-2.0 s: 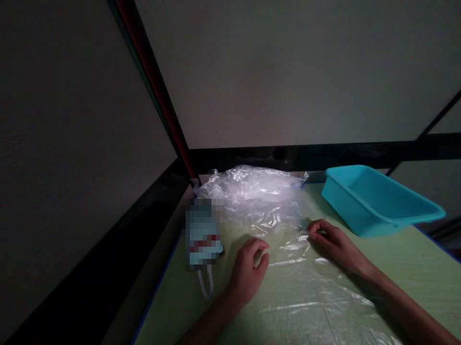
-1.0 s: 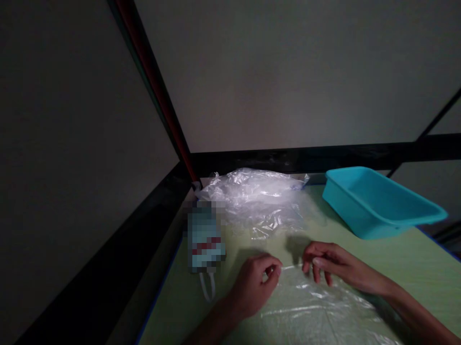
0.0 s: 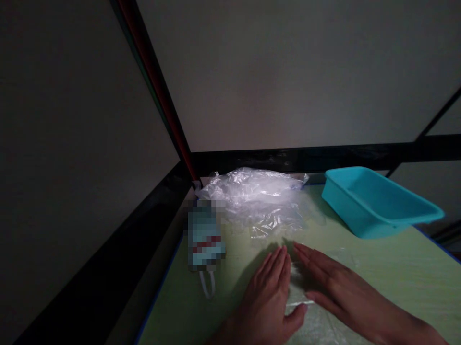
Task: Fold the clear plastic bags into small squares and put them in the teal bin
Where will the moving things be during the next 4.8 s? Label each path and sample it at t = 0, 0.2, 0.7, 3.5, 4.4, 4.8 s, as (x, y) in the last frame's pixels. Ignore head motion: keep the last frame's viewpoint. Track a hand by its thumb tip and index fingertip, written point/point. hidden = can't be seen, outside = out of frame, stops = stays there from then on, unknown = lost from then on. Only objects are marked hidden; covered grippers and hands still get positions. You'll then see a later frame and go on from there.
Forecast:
clear plastic bag: (306, 299) (308, 300) (309, 302) (310, 296) (311, 287) (315, 289)
left hand: (305, 310)/(291, 257) (319, 325)/(299, 262) unknown
right hand: (308, 295)/(293, 253) (315, 313)/(302, 262) (315, 318)/(303, 266) (355, 315)/(329, 298) (330, 277)/(316, 266) (333, 271)/(321, 261)

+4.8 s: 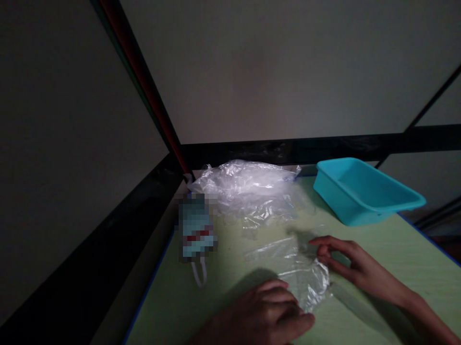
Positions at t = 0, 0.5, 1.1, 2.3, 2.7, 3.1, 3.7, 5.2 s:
left hand: outside/(307, 333) outside/(323, 331) outside/(319, 338) outside/(311, 343) outside/(303, 344) outside/(324, 330) (333, 334)/(340, 313) outside/(346, 319)
right hand: (320, 258)/(309, 249) (317, 261)/(307, 253) (319, 264)/(308, 248) (328, 254)/(320, 246) (330, 249)/(323, 245) (322, 265)/(325, 275) (306, 260)/(291, 245) (308, 249)/(297, 230)

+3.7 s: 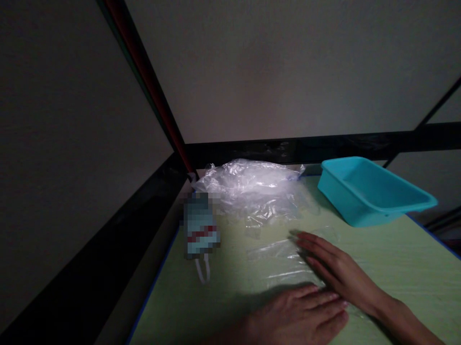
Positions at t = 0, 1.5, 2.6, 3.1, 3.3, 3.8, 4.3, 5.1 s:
clear plastic bag: (303, 270) (304, 267) (302, 281) (302, 288) (303, 290) (319, 292) (307, 292) (308, 293)
left hand: (337, 334)/(344, 314) outside/(350, 320) outside outside unknown
right hand: (309, 260)/(294, 245) (311, 249)/(301, 230) (308, 264)/(293, 244) (299, 296)/(278, 263) (295, 302)/(272, 268) (310, 267)/(295, 249) (320, 248)/(310, 234) (337, 259)/(318, 248)

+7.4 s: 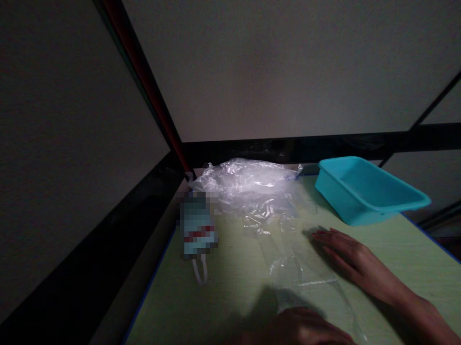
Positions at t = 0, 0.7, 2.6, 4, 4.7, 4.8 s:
clear plastic bag: (306, 283) (311, 298) (308, 294) (299, 258) (289, 255) (294, 255)
left hand: outside (320, 301)/(330, 292) (294, 282)/(310, 278) (279, 254)/(290, 250) (275, 267)/(275, 231) (291, 296)/(295, 251)
right hand: (325, 252)/(311, 239) (318, 273)/(331, 301) outside (319, 248)/(324, 255) (316, 274)/(304, 246) (311, 292)/(298, 252)

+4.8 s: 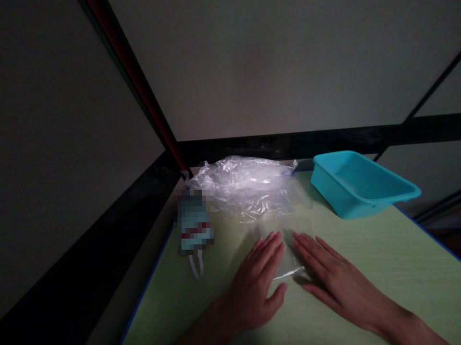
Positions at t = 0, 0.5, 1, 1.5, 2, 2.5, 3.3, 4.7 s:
clear plastic bag: (288, 249) (286, 244) (289, 245) (290, 247) (299, 259) (293, 275) (287, 273) (289, 271)
left hand: (284, 288)/(288, 245) (307, 334)/(296, 263) (288, 295)/(288, 257) (284, 284)/(286, 261) (270, 251)/(272, 262) (274, 228)/(274, 236) (253, 245)/(262, 239) (304, 297)/(289, 241)
right hand: (304, 283)/(292, 246) (304, 293)/(295, 248) (317, 279)/(303, 260) (326, 265)/(319, 262) (337, 259)/(332, 263) (329, 262)/(330, 267) (310, 274)/(296, 239) (293, 274)/(288, 237)

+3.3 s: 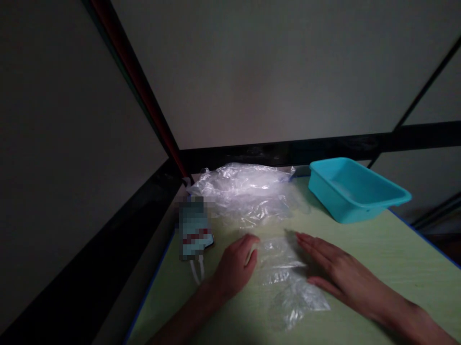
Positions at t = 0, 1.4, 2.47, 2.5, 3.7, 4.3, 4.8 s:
clear plastic bag: (287, 278) (289, 276) (289, 279) (288, 279) (285, 274) (280, 253) (280, 251)
left hand: (253, 250)/(262, 244) (304, 302)/(288, 246) (258, 252)/(265, 270) (257, 251)/(264, 270) (257, 251)/(265, 269) (253, 245)/(256, 256) (253, 244)/(252, 252)
right hand: (309, 279)/(296, 243) (293, 280)/(287, 241) (343, 313)/(335, 318) (344, 312)/(332, 316) (324, 286)/(305, 277) (311, 251)/(307, 233) (308, 247)/(307, 230)

